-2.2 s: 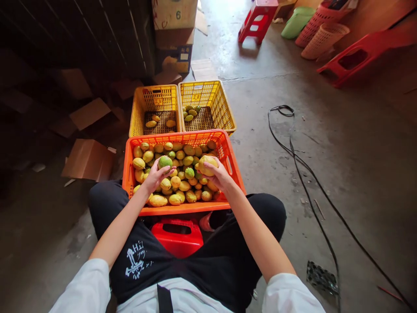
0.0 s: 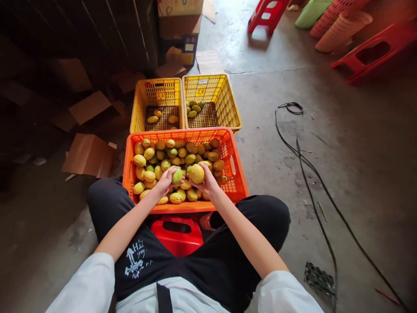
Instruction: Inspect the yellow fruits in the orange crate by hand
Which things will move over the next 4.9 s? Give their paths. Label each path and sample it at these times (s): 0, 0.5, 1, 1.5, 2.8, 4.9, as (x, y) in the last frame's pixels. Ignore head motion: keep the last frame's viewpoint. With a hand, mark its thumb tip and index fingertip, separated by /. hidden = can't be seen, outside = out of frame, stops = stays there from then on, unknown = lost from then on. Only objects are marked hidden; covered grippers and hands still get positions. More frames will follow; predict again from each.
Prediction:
small green fruit: (177, 177) (171, 179) (175, 180) (175, 187) hidden hidden
round yellow fruit: (197, 174) (186, 159) (171, 122) hidden hidden hidden
left hand: (176, 167)/(179, 168) (168, 170)/(167, 170) (172, 170)/(171, 172) (178, 177)/(174, 177) (172, 203)/(172, 208) unknown
right hand: (198, 163)/(196, 166) (190, 152)/(189, 152) (179, 125)/(178, 124) (210, 164)/(212, 159) (224, 156)/(227, 154) (180, 199)/(183, 200)

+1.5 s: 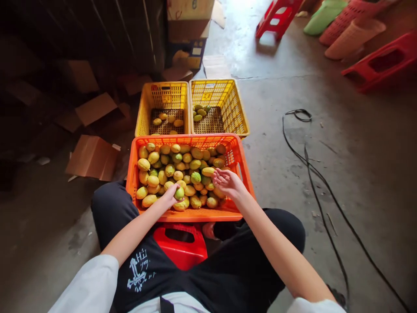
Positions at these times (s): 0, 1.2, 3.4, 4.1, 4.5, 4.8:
large bumpy yellow fruit: (163, 205) (163, 205) (163, 205) (160, 202) (169, 197) (172, 198)
smooth yellow-green fruit: (179, 205) (179, 205) (179, 205) (183, 203) (187, 198) (190, 195)
left hand: (182, 183)/(178, 183) (176, 210)/(175, 215) unknown
right hand: (218, 172)/(220, 167) (233, 165)/(236, 162) (183, 206)/(186, 207) (180, 208)/(181, 197) unknown

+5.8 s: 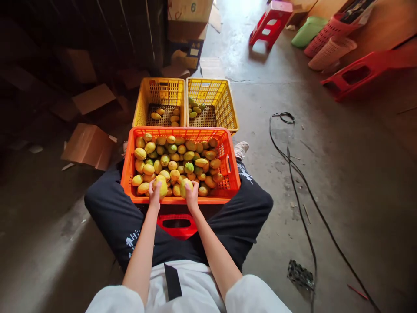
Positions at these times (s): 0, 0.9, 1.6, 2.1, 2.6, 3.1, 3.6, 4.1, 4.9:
smooth yellow-green fruit: (186, 187) (193, 181) (190, 182) (193, 181) stops
right hand: (187, 182)/(187, 181) (195, 171)/(194, 174) (192, 171)/(191, 173) (194, 172)/(194, 172) (199, 168)/(192, 175) (196, 169)/(194, 172) (193, 173)/(195, 173) (194, 171)/(195, 173) (198, 172)/(193, 170)

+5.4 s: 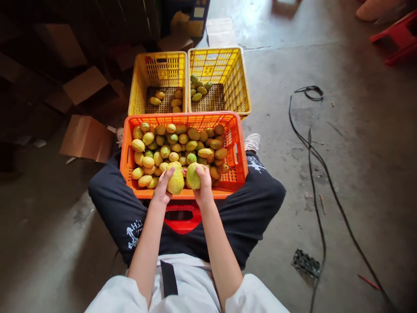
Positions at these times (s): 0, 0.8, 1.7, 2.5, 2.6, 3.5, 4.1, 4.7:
left hand: (175, 165)/(174, 166) (169, 165)/(176, 162) (166, 163)/(170, 166) (162, 160)/(171, 165) (166, 161)/(171, 166) (164, 164)/(176, 162) (171, 165)/(171, 162) (172, 163)/(179, 163)
right hand: (196, 165)/(198, 165) (204, 159)/(194, 166) (201, 162)/(193, 165) (199, 166)/(201, 162) (201, 165)/(201, 162) (202, 166)/(194, 164) (194, 166)/(194, 167) (204, 162)/(193, 167)

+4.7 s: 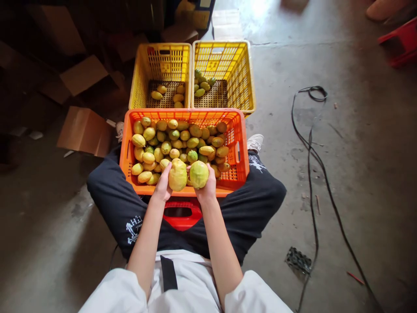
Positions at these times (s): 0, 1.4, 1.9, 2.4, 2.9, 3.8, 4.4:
left hand: (174, 160)/(180, 159) (172, 161)/(176, 161) (170, 159)/(176, 159) (176, 162)/(180, 159) (171, 161)/(175, 160) (173, 162)/(176, 162) (164, 165)/(174, 162)

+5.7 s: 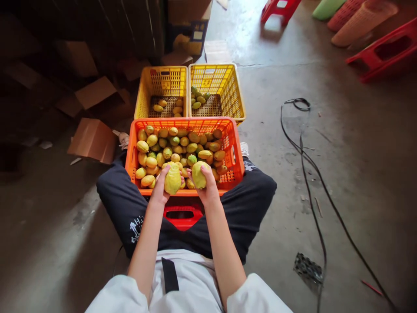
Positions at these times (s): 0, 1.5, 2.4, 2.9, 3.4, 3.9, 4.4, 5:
left hand: (170, 163)/(174, 166) (163, 157)/(166, 156) (167, 157)/(169, 155) (163, 157)/(169, 156) (166, 155)/(170, 155) (171, 156)/(171, 156) (168, 156)/(169, 157) (163, 158)/(172, 158)
right hand: (200, 164)/(201, 165) (208, 153)/(201, 156) (202, 155)/(198, 157) (207, 155)/(195, 154) (207, 152)/(195, 154) (198, 157)/(199, 154) (203, 155)/(197, 158) (205, 155)/(198, 159)

